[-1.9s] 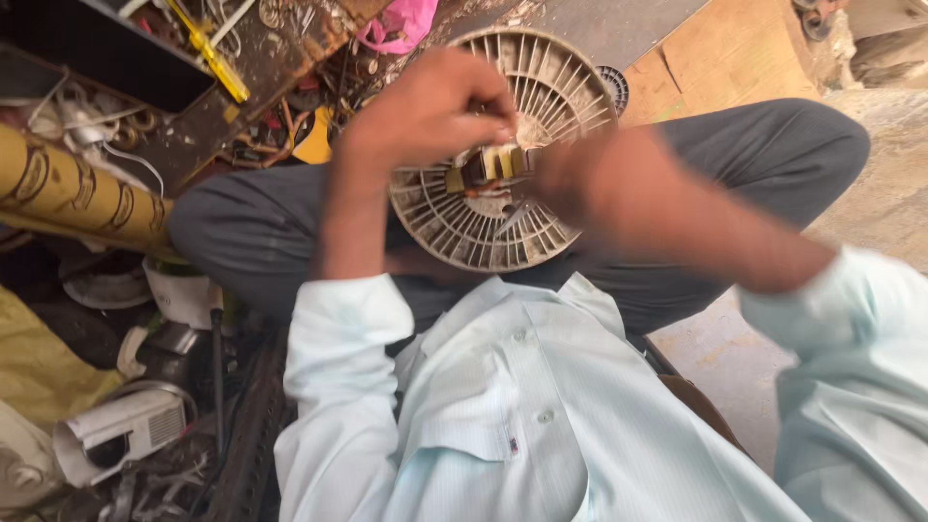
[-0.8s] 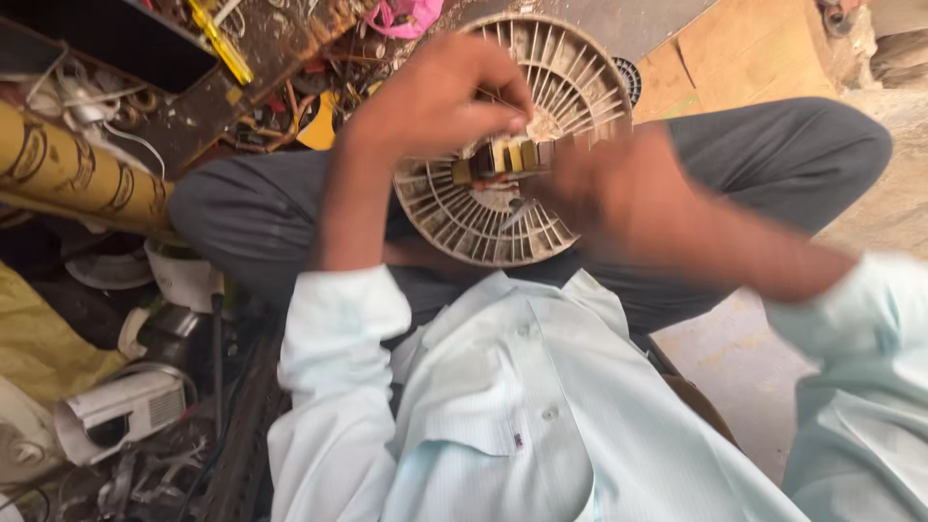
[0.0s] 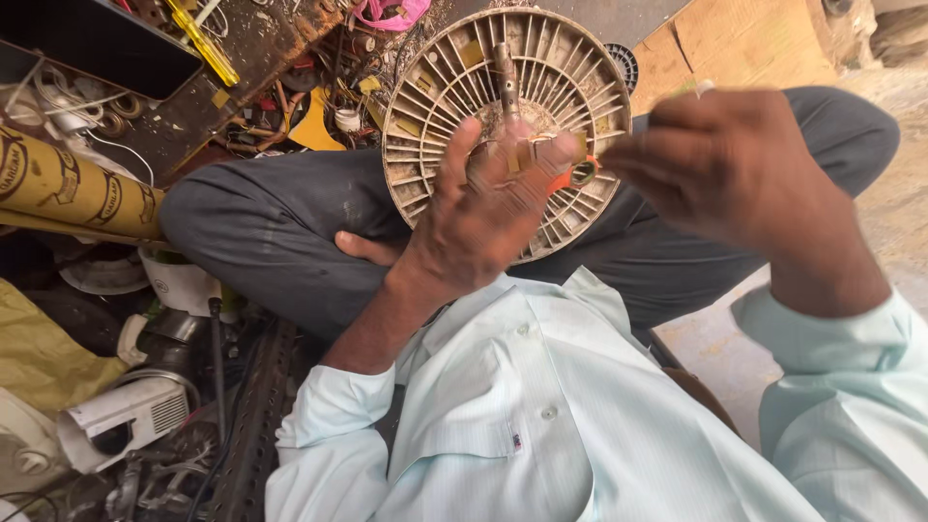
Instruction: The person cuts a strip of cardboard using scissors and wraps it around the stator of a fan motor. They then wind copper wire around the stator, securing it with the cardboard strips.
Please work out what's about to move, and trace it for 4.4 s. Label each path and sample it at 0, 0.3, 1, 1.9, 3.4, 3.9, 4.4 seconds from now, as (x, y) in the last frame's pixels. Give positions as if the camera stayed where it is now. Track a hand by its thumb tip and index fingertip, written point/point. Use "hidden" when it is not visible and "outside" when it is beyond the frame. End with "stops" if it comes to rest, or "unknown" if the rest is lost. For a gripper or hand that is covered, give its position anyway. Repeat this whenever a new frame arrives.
fan motor stator on metal shaft: (519, 157) (528, 162) (536, 151) (529, 146) (528, 160) (499, 164) (529, 160)
left hand: (550, 191)/(555, 177) (530, 202)/(527, 198) (534, 101)/(527, 90) (551, 84)/(543, 74) (515, 109)/(518, 96) (534, 122)/(523, 103) (557, 109)/(529, 99)
right hand: (614, 177)/(615, 158) (548, 48)/(554, 42) (576, 21)/(588, 28) (618, 114)/(631, 102) (580, 218)/(564, 201) (564, 185)/(551, 171) (572, 119)/(553, 107)

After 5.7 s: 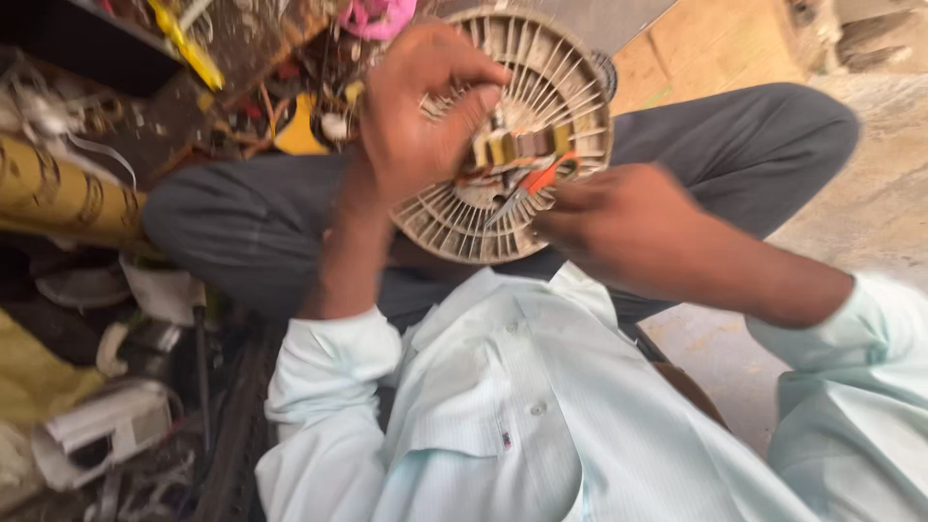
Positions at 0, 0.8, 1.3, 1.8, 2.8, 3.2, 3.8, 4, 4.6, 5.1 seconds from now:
fan motor stator on metal shaft: (516, 148) (523, 140) (515, 143) (538, 145) (526, 132) (525, 128) (523, 116) (521, 115) (516, 144) (535, 138)
orange-handled scissors: (529, 186) (529, 186) (527, 189) (529, 189) (513, 213) (517, 196) (503, 160) (498, 158) (487, 207) (480, 238)
left hand: (494, 116)/(496, 102) (502, 171)/(510, 149) (437, 142)/(447, 119) (504, 147)/(507, 145) (490, 145)/(496, 134) (486, 138)/(492, 129) (485, 140)/(489, 123) (482, 139)/(485, 124) (462, 126)/(464, 126) (481, 168)/(473, 150)
right hand: (567, 206)/(548, 193) (565, 66)/(568, 58) (584, 199)/(559, 183) (589, 192)/(548, 163) (561, 260)/(507, 219) (559, 241)/(503, 209) (547, 216)/(493, 183) (547, 205)/(491, 175) (542, 246)/(496, 205) (532, 258)/(495, 217)

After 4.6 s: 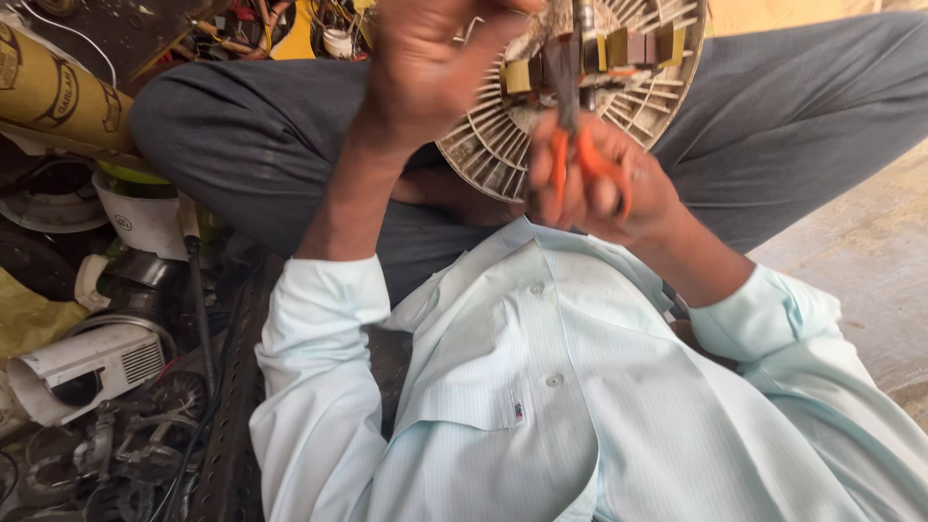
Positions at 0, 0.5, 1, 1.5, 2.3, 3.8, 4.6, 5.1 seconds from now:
fan motor stator on metal shaft: (594, 58) (606, 59) (607, 58) (599, 54) (603, 57) (611, 64) (547, 105) (547, 105)
orange-handled scissors: (571, 133) (550, 176) (532, 164) (519, 135) (528, 188) (525, 139) (567, 168) (581, 178)
left hand: (523, 28)/(532, 24) (528, 96)/(525, 68) (503, 94)/(526, 77) (525, 87)/(516, 77) (501, 99)/(515, 77) (512, 92)/(514, 89) unknown
right hand: (601, 197)/(544, 143) (582, 211)/(537, 159) (545, 195)/(519, 145) (531, 170)/(510, 119) (554, 220)/(521, 174) (509, 170)/(506, 125) (588, 195)/(577, 171) (585, 197)/(576, 172)

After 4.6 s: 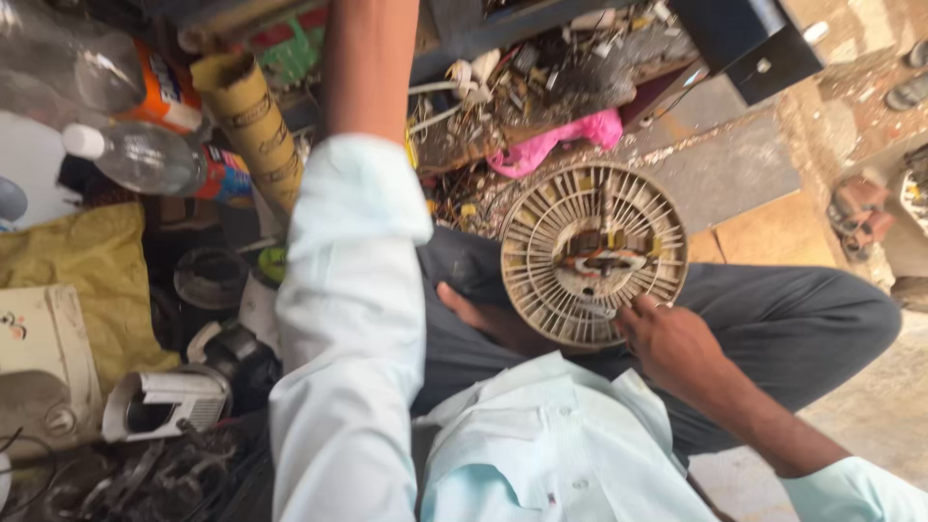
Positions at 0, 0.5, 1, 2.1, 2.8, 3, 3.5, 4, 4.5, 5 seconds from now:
fan motor stator on metal shaft: (605, 254) (605, 254) (602, 232) (612, 232) (597, 241) (610, 240) (611, 243) (621, 235) (627, 222) (602, 230)
orange-handled scissors: (615, 306) (622, 312) (616, 278) stops
right hand: (630, 337)/(622, 318) (627, 333)/(621, 315) (633, 256)/(631, 238) (640, 230)/(621, 206) (631, 197)/(625, 185) (639, 310)/(633, 298) (654, 186)/(655, 180) (634, 193)/(643, 187) (644, 191)/(653, 185) (676, 250)/(675, 235)

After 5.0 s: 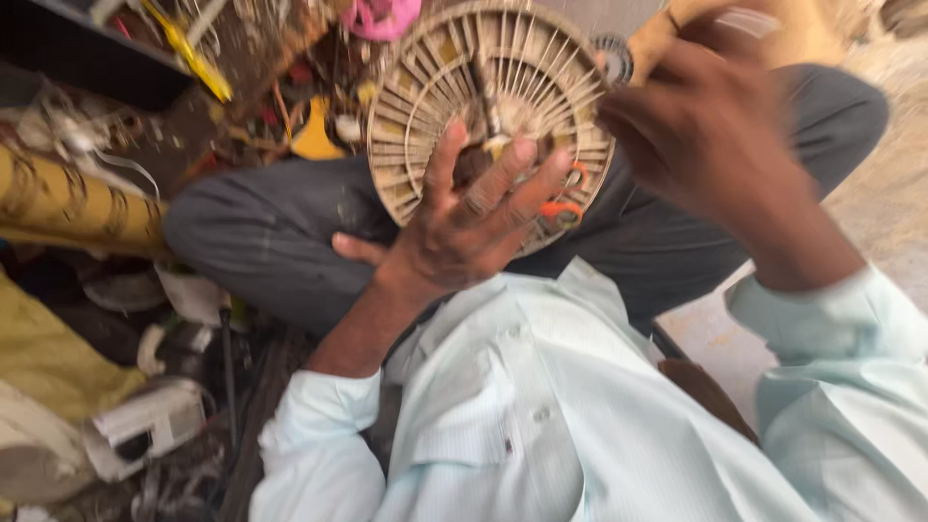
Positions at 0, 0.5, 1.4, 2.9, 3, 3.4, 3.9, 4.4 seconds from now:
fan motor stator on metal shaft: (502, 162) (522, 146) (516, 155) (512, 158) (507, 160) (508, 157) (528, 147) (520, 176)
left hand: (521, 193)/(534, 173) (535, 164)/(540, 153) (490, 187)/(497, 178) (512, 190)/(479, 115) (512, 188)/(471, 99) (512, 179)/(471, 95) (529, 176)/(521, 149) (518, 191)/(504, 171)
right hand: (613, 129)/(607, 111) (579, 223)/(577, 214) (562, 59)/(562, 47) (523, 35)/(531, 16) unknown

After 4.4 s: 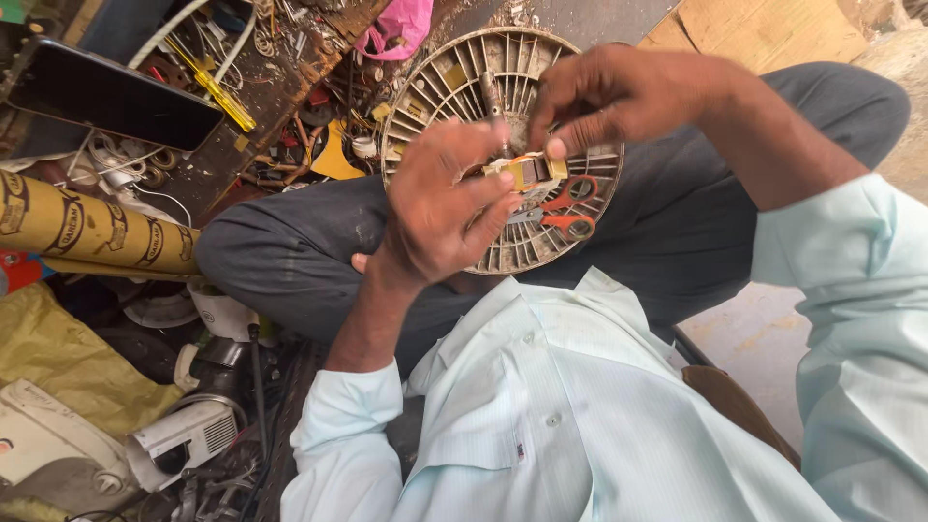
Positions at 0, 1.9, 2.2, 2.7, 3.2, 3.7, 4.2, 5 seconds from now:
fan motor stator on metal shaft: (519, 173) (519, 164) (516, 168) (519, 152) (520, 154) (509, 164) (513, 143) (515, 160)
left hand: (515, 185)/(499, 165) (511, 90)/(506, 84) (562, 97)/(568, 57) (534, 182)/(532, 172) (520, 136)/(523, 118) (514, 101)/(510, 96) (530, 184)/(538, 172) (523, 115)/(519, 99)
right hand: (555, 149)/(536, 146) (608, 152)/(576, 129) (607, 28)/(612, 16) (606, 130)/(612, 118) (601, 211)/(582, 198) (572, 79)/(581, 82) (567, 69)/(571, 57) (559, 98)/(564, 92)

